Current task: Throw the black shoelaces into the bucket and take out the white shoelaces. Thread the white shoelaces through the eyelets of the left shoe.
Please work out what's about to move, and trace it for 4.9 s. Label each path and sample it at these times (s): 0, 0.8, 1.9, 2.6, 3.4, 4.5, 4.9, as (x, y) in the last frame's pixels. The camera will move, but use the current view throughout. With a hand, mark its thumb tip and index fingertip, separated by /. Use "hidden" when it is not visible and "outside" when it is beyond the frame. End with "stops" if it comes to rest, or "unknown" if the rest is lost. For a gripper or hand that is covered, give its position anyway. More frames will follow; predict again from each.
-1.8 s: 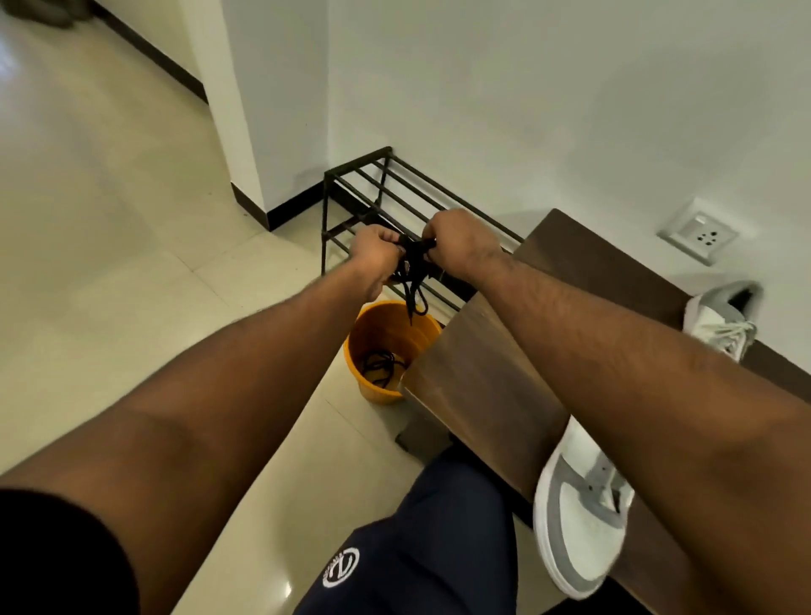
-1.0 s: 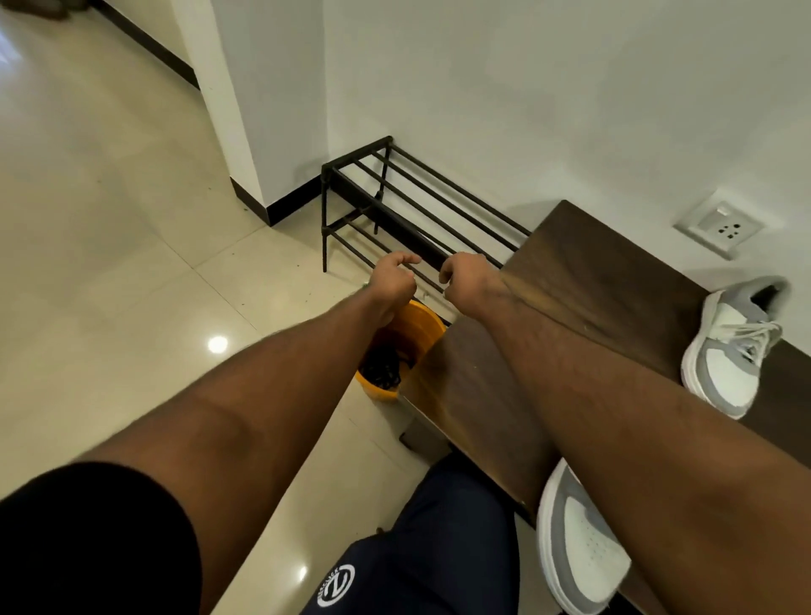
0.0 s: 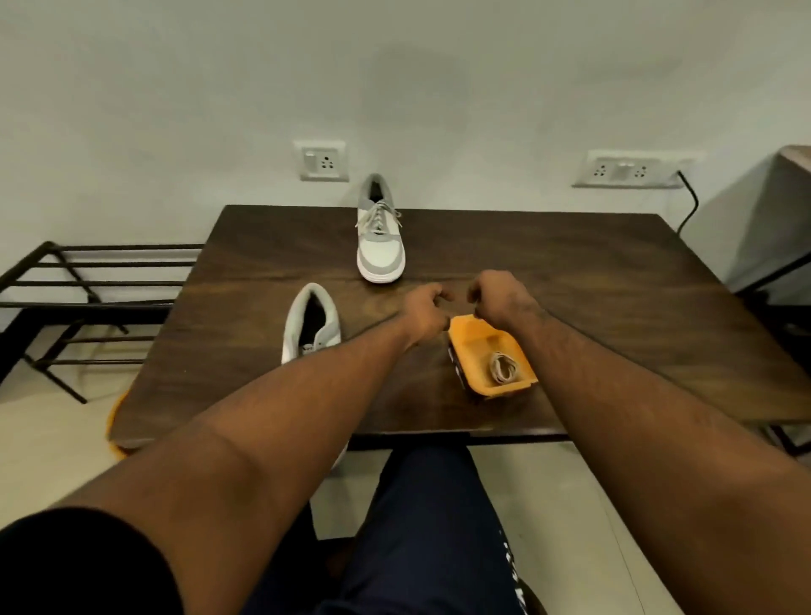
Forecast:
white shoelace: (503, 369) (499, 365) (221, 461) (268, 438) (312, 400) (243, 426) (242, 433)
white and grey sneaker: (312, 342) (312, 342) (312, 342) (312, 342) (312, 342) (322, 368) (331, 390)
left hand: (444, 328)/(449, 300) (469, 332)/(463, 320) (137, 338)/(145, 352) (126, 255)/(138, 266) (329, 398)/(331, 379) (325, 395)/(326, 379) (326, 412)/(332, 410)
right hand: (479, 309)/(469, 301) (497, 352)/(491, 352) (338, 409)/(328, 388) (319, 383)/(321, 396) (339, 389)/(341, 399) (347, 372)/(359, 374) (360, 380)/(359, 371)

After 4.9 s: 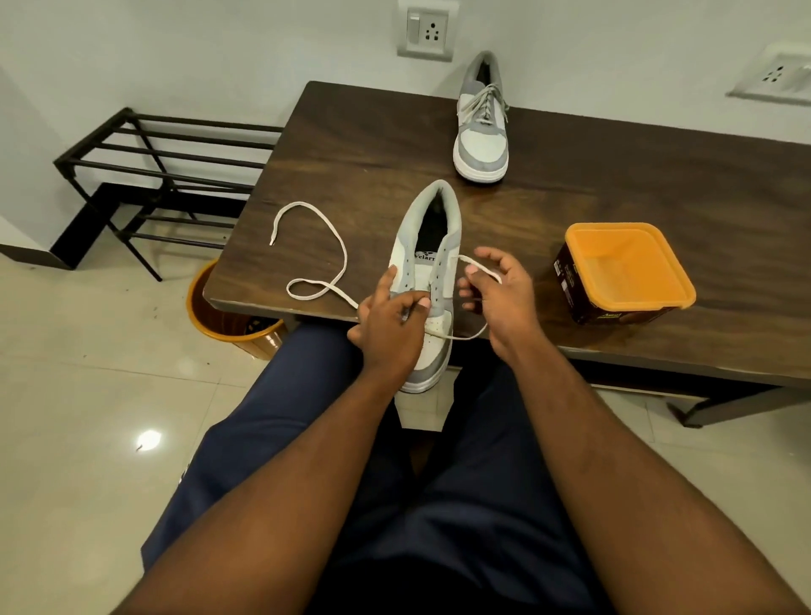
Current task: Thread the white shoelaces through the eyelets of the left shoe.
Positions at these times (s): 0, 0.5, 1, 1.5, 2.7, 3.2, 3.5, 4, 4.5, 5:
white shoelace: (348, 301) (342, 295) (340, 291) (338, 291) (337, 292) (388, 322) (424, 301) (428, 268) (432, 288) (425, 303)
left hand: (426, 301)/(432, 300) (438, 293)/(440, 288) (441, 294)/(437, 289) (438, 297)/(439, 298) (432, 302)/(424, 293) (391, 206)/(408, 206) (354, 78)/(374, 65) (429, 260)/(419, 267) (430, 144)/(425, 166) (389, 273)/(378, 289)
right hand: (470, 271)/(471, 260) (460, 301)/(460, 292) (460, 302)/(453, 299) (457, 300)/(451, 305) (449, 314)/(447, 298) (432, 293)/(447, 301) (441, 294)/(451, 307) stops

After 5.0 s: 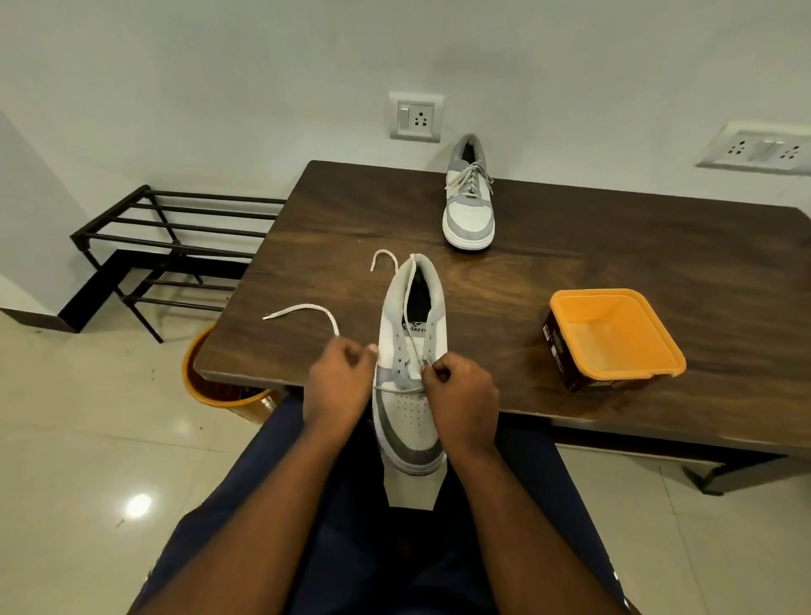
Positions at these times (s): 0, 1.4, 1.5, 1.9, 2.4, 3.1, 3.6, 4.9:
left hand: (376, 345)/(365, 361) (366, 357)/(380, 377) (347, 355)/(364, 369) (345, 366)/(361, 379) (351, 362)/(335, 353) (412, 365)/(402, 333) (388, 373)/(391, 370) (390, 375)/(411, 329)
right hand: (428, 363)/(434, 379) (462, 348)/(477, 364) (457, 346)/(468, 355) (445, 342)/(439, 355) (424, 351)/(429, 364) (412, 371)/(401, 361) (420, 358)/(414, 351) (410, 375)/(409, 379)

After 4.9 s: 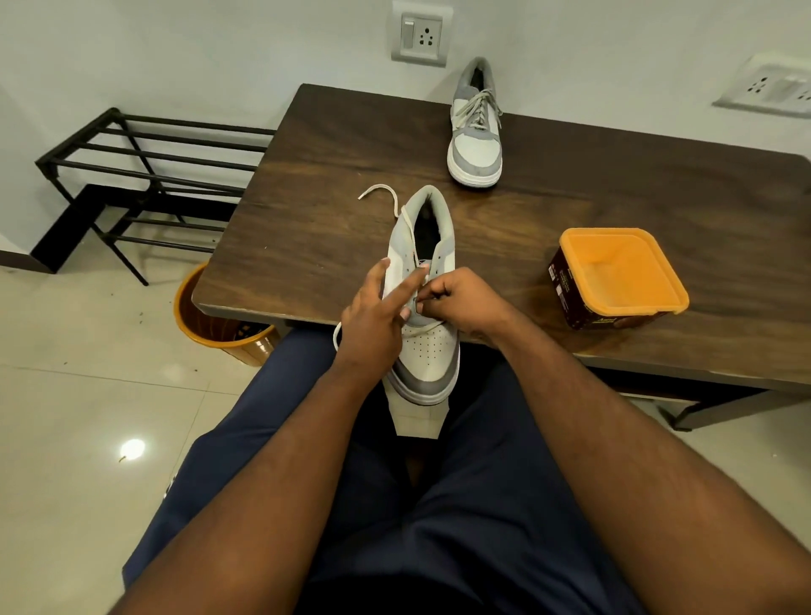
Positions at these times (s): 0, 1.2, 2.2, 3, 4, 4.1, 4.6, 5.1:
white shoelace: (419, 317) (420, 274) (416, 284) (428, 270) (410, 225) (408, 213) (415, 220) (445, 150)
left hand: (398, 309)/(421, 261) (427, 311)/(412, 280) (424, 312)/(409, 272) (439, 314)/(414, 280) outside outside outside outside
right hand: (419, 309)/(418, 313) (426, 239)/(425, 217) (424, 291)/(412, 286) (454, 158)/(451, 158) (405, 228)/(397, 228) (403, 228)/(403, 223) (459, 19)/outside outside

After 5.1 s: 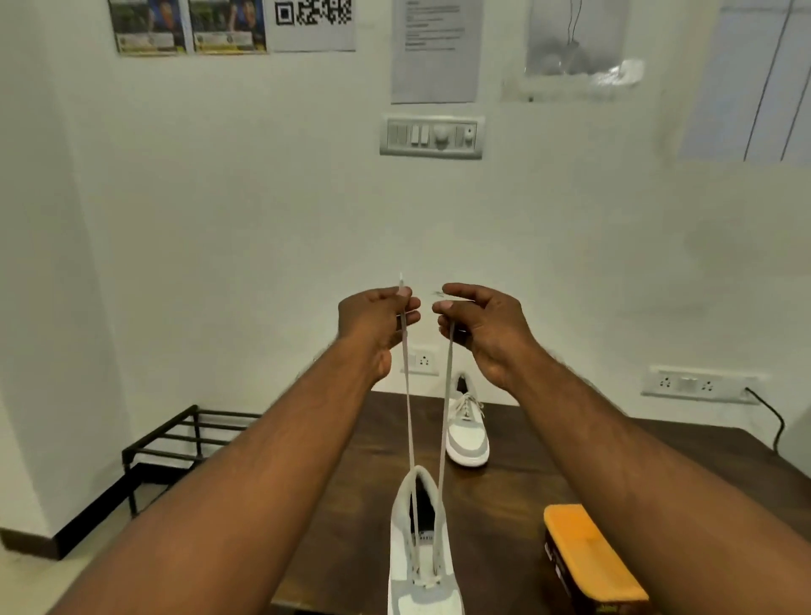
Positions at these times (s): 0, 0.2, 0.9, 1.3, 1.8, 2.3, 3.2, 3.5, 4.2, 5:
white shoelace: (427, 463) (429, 448) (429, 450) (422, 479) (421, 533) (420, 538) (426, 501) (421, 521) (428, 539) (426, 556)
left hand: (407, 291)/(410, 291) (418, 283)/(418, 282) (426, 283)/(426, 280) (408, 338)/(385, 317) (409, 504)/(410, 506) (413, 503)/(416, 507) (405, 509)/(396, 481) (413, 505)/(416, 511) (433, 546)/(434, 549) (432, 561)/(438, 568)
right hand: (441, 307)/(443, 291) (439, 286)/(446, 270) (437, 273)/(441, 269) (437, 347)/(435, 336) (423, 484)/(419, 482) (412, 498)/(415, 507) (448, 428)/(450, 429) (434, 469)/(434, 466) (436, 535)/(440, 533) (448, 559)/(445, 578)

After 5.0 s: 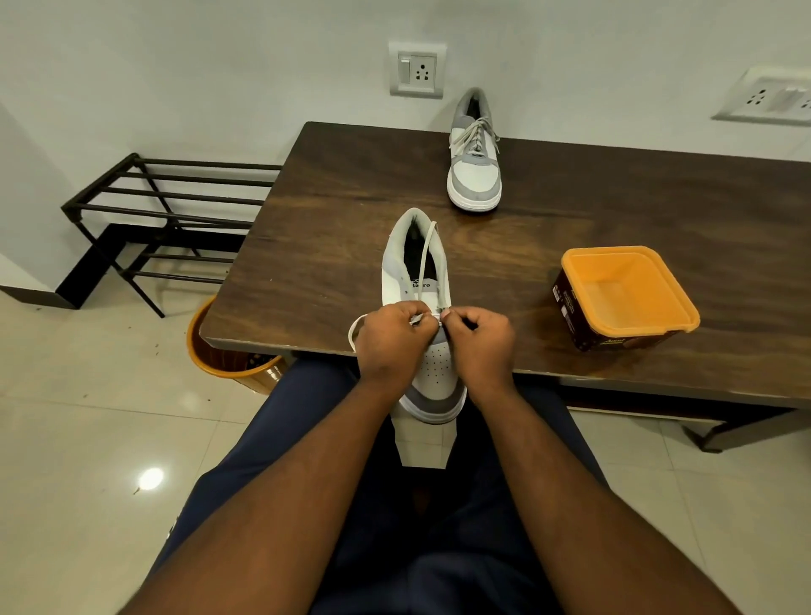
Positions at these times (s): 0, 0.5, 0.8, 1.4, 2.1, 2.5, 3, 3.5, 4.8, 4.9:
white shoelace: (422, 308) (422, 309) (423, 310) (444, 311) (434, 310) (430, 312) (459, 300) (448, 300) (437, 327) (436, 329)
left hand: (429, 313)/(436, 319) (431, 312)/(439, 322) (435, 309)/(436, 318) (440, 314)/(430, 308) (441, 334)/(423, 308) (441, 334)/(423, 308) (443, 334)/(423, 310) (443, 333)/(419, 312) (427, 331)/(426, 313) (436, 343)/(424, 314)
right hand: (448, 311)/(443, 328) (449, 313)/(439, 313) (448, 313)/(439, 312) (489, 290)/(481, 287) (455, 302)/(451, 301) (435, 305)/(439, 310) (479, 232)/(489, 247) (471, 259)/(473, 266) (441, 389)/(440, 382) (435, 400)/(432, 395)

